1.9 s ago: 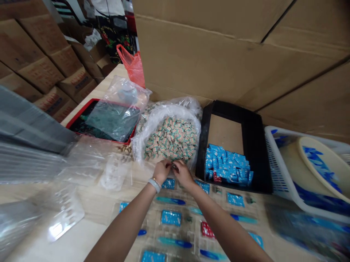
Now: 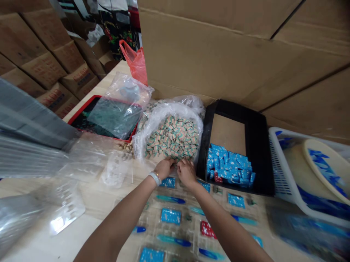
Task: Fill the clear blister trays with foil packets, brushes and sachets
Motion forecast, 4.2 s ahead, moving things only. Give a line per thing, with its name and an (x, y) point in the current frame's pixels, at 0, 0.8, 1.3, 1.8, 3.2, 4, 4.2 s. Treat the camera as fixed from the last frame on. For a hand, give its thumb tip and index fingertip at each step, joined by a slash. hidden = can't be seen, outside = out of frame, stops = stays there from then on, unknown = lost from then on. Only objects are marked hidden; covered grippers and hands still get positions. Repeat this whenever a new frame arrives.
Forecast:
left hand: (173, 167)/(177, 164) (164, 161)/(167, 160) (168, 165)/(168, 164) (168, 171)/(169, 168) (167, 167)/(171, 164) (170, 166)/(173, 163) (171, 167)/(174, 164)

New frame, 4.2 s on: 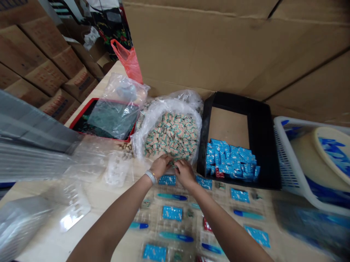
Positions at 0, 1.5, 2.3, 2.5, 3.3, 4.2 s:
small bunch of beige-green sachets: (170, 159) (246, 239) (245, 235) (246, 237) hidden (245, 240)
small bunch of beige-green sachets: (176, 165) outside (298, 247) (295, 245) (297, 254) (294, 255)
left hand: (170, 165)/(174, 161) (249, 244)/(248, 239) (249, 243)/(250, 238) (249, 243)/(249, 238) outside/(262, 247) outside
right hand: (177, 168)/(173, 166) outside (302, 257)/(293, 251) (299, 255)/(292, 250) outside/(296, 249) outside/(296, 255)

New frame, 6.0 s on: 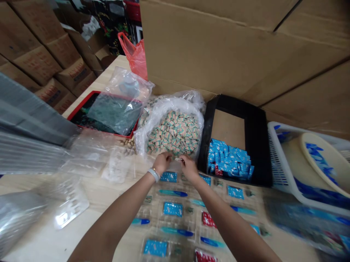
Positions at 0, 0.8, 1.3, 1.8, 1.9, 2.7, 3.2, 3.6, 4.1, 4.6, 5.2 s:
left hand: (171, 159)/(173, 157) (169, 164)/(175, 161) (170, 162)/(174, 162) (170, 160)/(173, 157) (167, 154)/(168, 153) (171, 161)/(174, 160) (173, 163)/(175, 159) (175, 155)/(178, 151) (177, 154)/(177, 151) (176, 153)/(176, 150) (168, 159)/(170, 153)
right hand: (181, 161)/(178, 160) (176, 165)/(173, 163) (176, 164)/(173, 161) (177, 164)/(173, 161) (177, 162)/(174, 160) (176, 164)/(173, 161) (177, 164)/(172, 161) (178, 165)/(175, 164) (179, 165)/(176, 164) (179, 164)/(177, 163) (174, 164)/(171, 162)

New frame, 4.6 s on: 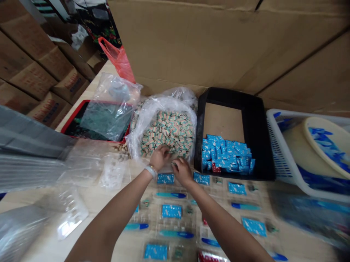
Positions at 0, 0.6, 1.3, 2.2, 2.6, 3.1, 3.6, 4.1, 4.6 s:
small bunch of beige-green sachets: hidden (164, 158) (163, 160) (164, 160) (163, 159) (161, 161) (172, 170) (188, 181) (236, 261)
small bunch of beige-green sachets: (174, 164) (168, 162) (167, 164) (166, 165) (167, 165) (164, 166) (168, 164) outside outside
left hand: (169, 154)/(170, 151) (162, 161)/(164, 155) (160, 162)/(165, 156) (162, 162)/(166, 156) (161, 162)/(163, 152) (161, 162)/(164, 159) (164, 161)/(166, 159) (198, 193)/(192, 186) outside
right hand: (174, 165)/(172, 164) (169, 166)/(166, 164) (167, 167)/(165, 165) (166, 168)/(163, 166) (167, 168)/(164, 166) (165, 170)/(161, 167) (168, 168)/(166, 165) outside outside

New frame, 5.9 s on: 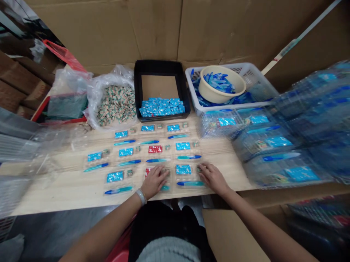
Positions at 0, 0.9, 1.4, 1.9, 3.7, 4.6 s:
clear blister tray with blue packet and brush: (97, 161) (97, 161) (97, 161) (97, 161) (119, 139) (113, 173)
left hand: (165, 181)/(169, 172) (199, 177)/(202, 167) (156, 128)/(165, 129) (73, 89)/(92, 91) (107, 135)/(108, 138) (98, 165)/(101, 162)
right hand: (201, 173)/(198, 166) (206, 169)/(200, 166) (163, 135)/(159, 135) unknown

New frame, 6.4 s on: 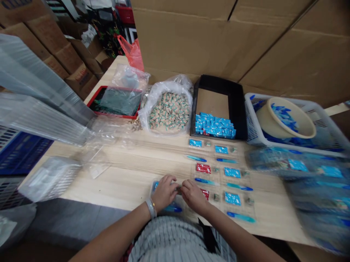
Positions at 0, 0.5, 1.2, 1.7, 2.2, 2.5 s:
left hand: (177, 192)/(180, 188) (181, 193)/(181, 191) (180, 208)/(182, 185) (179, 194)/(181, 191) (181, 188)/(182, 190) (179, 182)/(179, 182)
right hand: (182, 191)/(180, 192) (184, 190)/(181, 193) (183, 192)/(178, 190) (183, 191)/(182, 192) (185, 189)/(184, 193) (187, 185)/(184, 183)

